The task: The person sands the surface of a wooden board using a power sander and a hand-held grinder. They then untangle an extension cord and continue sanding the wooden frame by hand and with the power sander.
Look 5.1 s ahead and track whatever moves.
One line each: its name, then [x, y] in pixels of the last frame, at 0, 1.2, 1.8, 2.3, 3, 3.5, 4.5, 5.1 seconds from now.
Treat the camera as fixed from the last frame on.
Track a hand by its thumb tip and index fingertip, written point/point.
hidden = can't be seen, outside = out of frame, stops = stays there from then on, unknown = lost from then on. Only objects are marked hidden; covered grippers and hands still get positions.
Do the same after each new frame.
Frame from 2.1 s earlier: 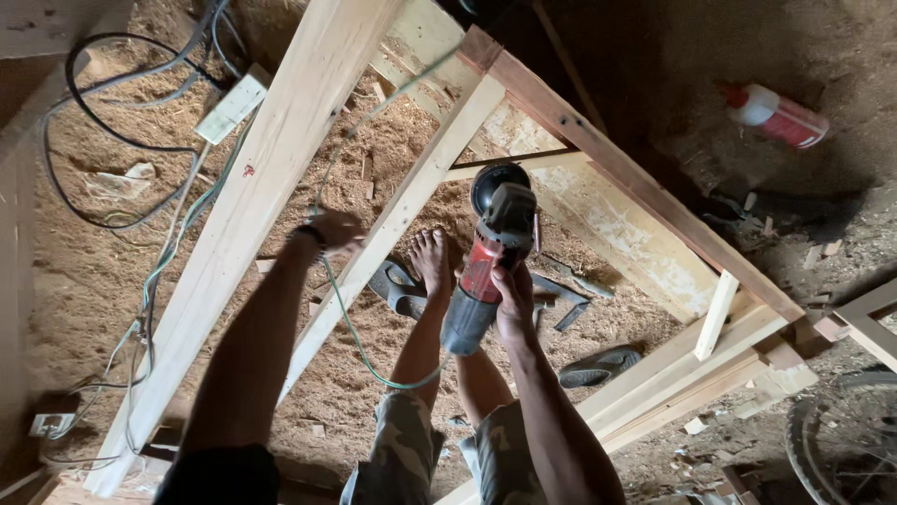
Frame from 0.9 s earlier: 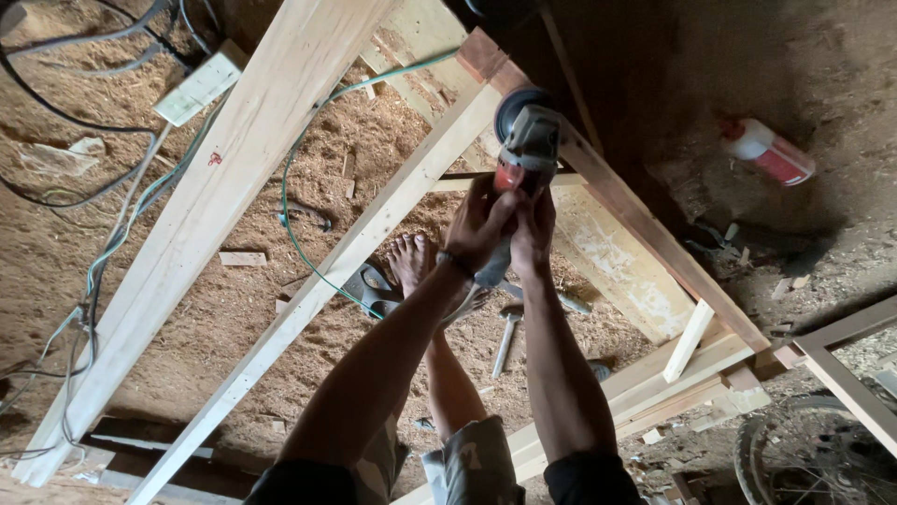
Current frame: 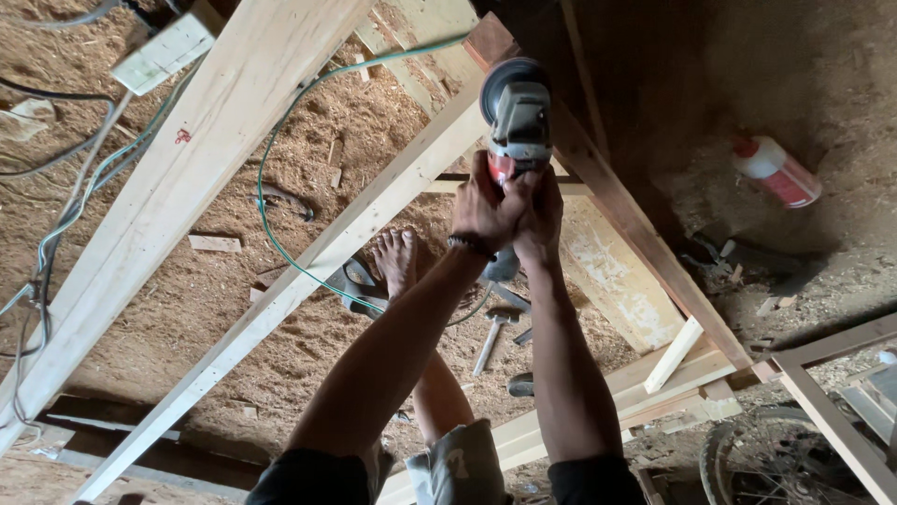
red and grey angle grinder: [514, 151] [543, 168] [544, 186] [578, 235] [586, 249] [535, 163] [515, 148] [523, 154]
left hand: [534, 182]/[501, 173] [561, 205]/[526, 195] [562, 222]/[527, 207] [583, 263]/[545, 248] [577, 272]/[549, 247] [556, 192]/[512, 177] [538, 178]/[503, 172] [543, 190]/[509, 177]
right hand: [511, 180]/[521, 172] [544, 195]/[551, 180] [538, 216]/[546, 207] [570, 258]/[566, 252] [587, 269]/[572, 269] [533, 188]/[539, 186] [509, 180]/[525, 165] [523, 184]/[535, 172]

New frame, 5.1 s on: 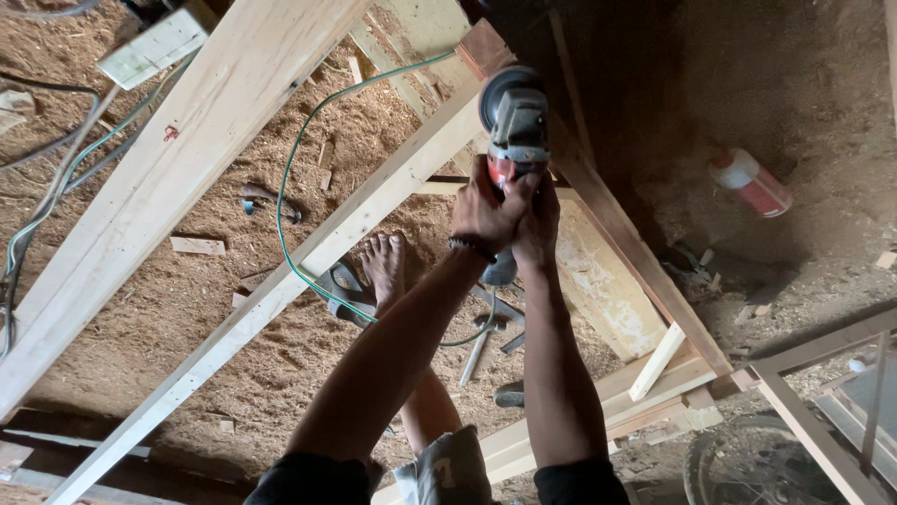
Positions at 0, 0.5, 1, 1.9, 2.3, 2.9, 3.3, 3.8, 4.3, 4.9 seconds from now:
red and grey angle grinder: [514, 154] [560, 250] [589, 312] [747, 314] outside [772, 0] [726, 12] outside hidden hidden
green grinder power cord: [280, 210] [280, 210] [280, 210] [413, 300] [666, 309] [840, 86] [840, 86] [840, 86] hidden hidden
left hand: [535, 189]/[500, 179] [543, 231]/[515, 221] [468, 169]/[484, 98] [314, 33]/[305, 26] [671, 368]/[672, 361] [579, 209]/[578, 158] [584, 204]/[572, 165] [575, 167]/[565, 121] unknown
right hand: [513, 186]/[524, 175] [571, 252]/[562, 232] [606, 333]/[575, 304] [797, 308]/[750, 295] outside [721, 99]/[794, 14] [685, 130]/[713, 48] [621, 115]/[635, 65] unknown

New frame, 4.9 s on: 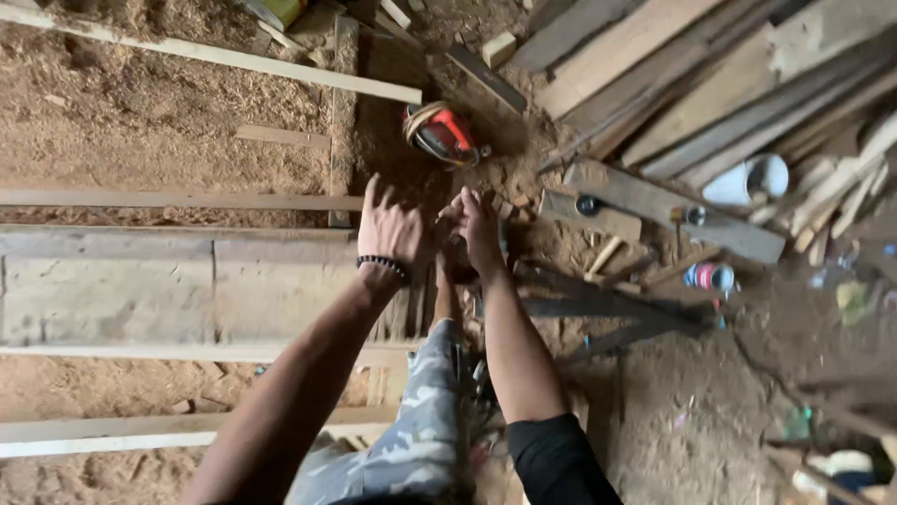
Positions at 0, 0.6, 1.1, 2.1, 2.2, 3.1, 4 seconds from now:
red electric planer/sander: [443, 135] [441, 139] [456, 152] [572, 41] [574, 31] outside outside
beige power cord: [428, 116] [428, 116] [444, 123] outside outside outside outside
left hand: [419, 220]/[406, 241] [449, 165]/[450, 175] [460, 198]/[454, 207] [575, 182]/[539, 168] [548, 165]/[525, 169] [461, 173]/[458, 160] outside
right hand: [465, 195]/[454, 212] [448, 153]/[456, 130] [456, 155]/[464, 136] [622, 45]/[619, 22] [623, 39]/[621, 13] [652, 3]/[657, 19] outside

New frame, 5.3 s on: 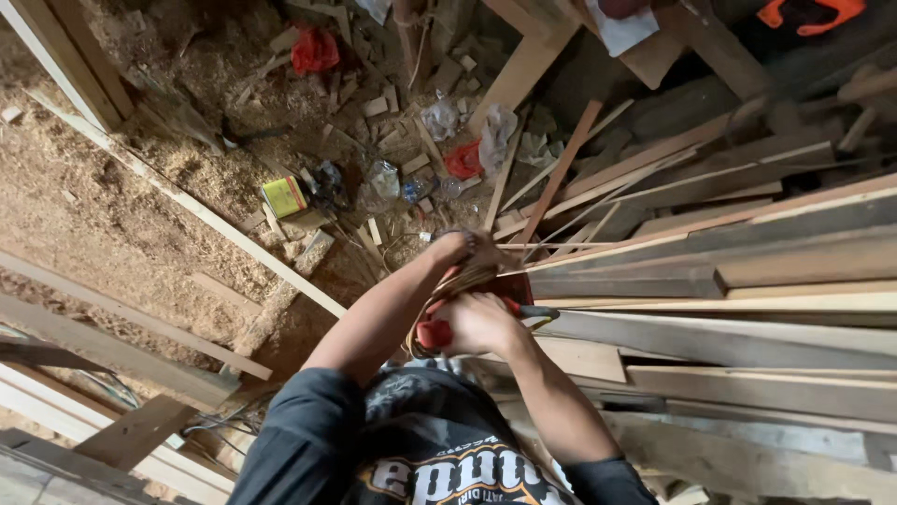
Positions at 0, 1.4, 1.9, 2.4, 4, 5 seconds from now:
red electric planer/sander: [469, 309] [515, 265] [492, 277] [517, 262] [544, 264] [551, 260]
beige power cord: [446, 290] [475, 244] [476, 264] [468, 242] [494, 248] [462, 241]
left hand: [515, 241]/[492, 255] [386, 246]/[382, 251] [477, 155]/[481, 134] [463, 211]/[459, 220] [391, 224]/[373, 213] [436, 248]/[446, 254]
right hand: [437, 364]/[436, 336] [508, 311]/[501, 292] [491, 321]/[483, 307] [519, 314]/[495, 296] [537, 304]/[528, 281] [553, 312]/[531, 289]

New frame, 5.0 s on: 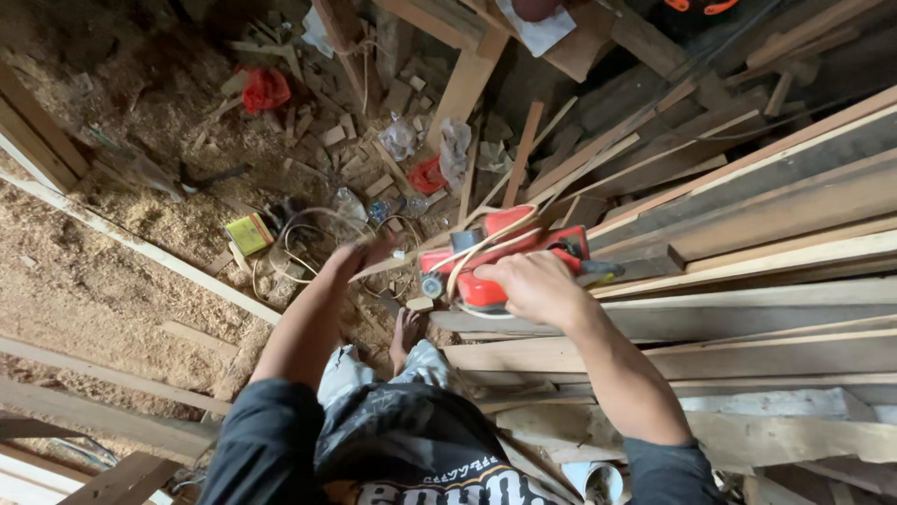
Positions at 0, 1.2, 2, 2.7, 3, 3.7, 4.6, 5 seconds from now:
red electric planer/sander: [502, 261] [487, 279] [504, 256] [500, 259] [476, 290] [521, 204] [88, 495] outside
beige power cord: [421, 255] [390, 299] [361, 243] [357, 254] [456, 258] [406, 281] [332, 372] [305, 438]
left hand: [395, 265]/[407, 270] [405, 237]/[410, 254] [339, 212]/[334, 207] [337, 276]/[339, 274] [499, 208]/[494, 227] [397, 294]/[392, 260] [380, 365]/[387, 359] [335, 411]/[344, 399]
right hand: [511, 312]/[487, 292] [497, 326]/[477, 306] [489, 301]/[480, 276] [503, 296]/[484, 270] [489, 333]/[459, 328] [530, 209]/[553, 192] [83, 472]/[79, 450] outside

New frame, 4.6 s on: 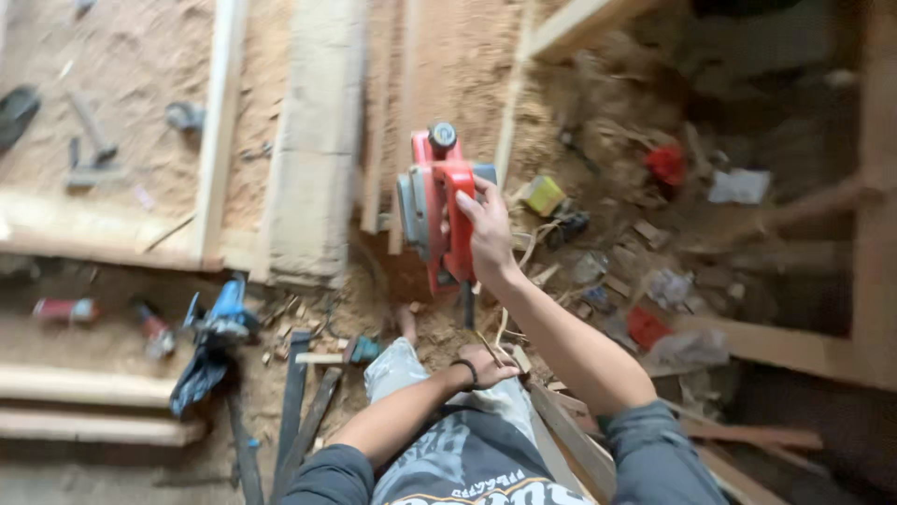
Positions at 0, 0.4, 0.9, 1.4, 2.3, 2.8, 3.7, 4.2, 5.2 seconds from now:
red electric planer/sander: [442, 208] [325, 162] stops
beige power cord: [500, 330] [433, 322] [480, 280] [555, 324] [639, 253] [668, 257] [660, 225] [698, 305] [702, 322]
left hand: [531, 376]/[525, 376] [475, 346]/[477, 347] [464, 277]/[475, 276] [554, 335]/[555, 316] [550, 219]/[546, 216] [647, 256]/[609, 260] [492, 153]/[476, 131] [600, 317]/[596, 328] [518, 323]/[506, 324]
right hand: [463, 201]/[465, 186] [320, 150]/[335, 128] [503, 306]/[502, 320] [559, 338]/[560, 334] [713, 324]/[718, 322] [692, 293]/[696, 290] [775, 357]/[776, 366] [802, 328]/[811, 342] outside

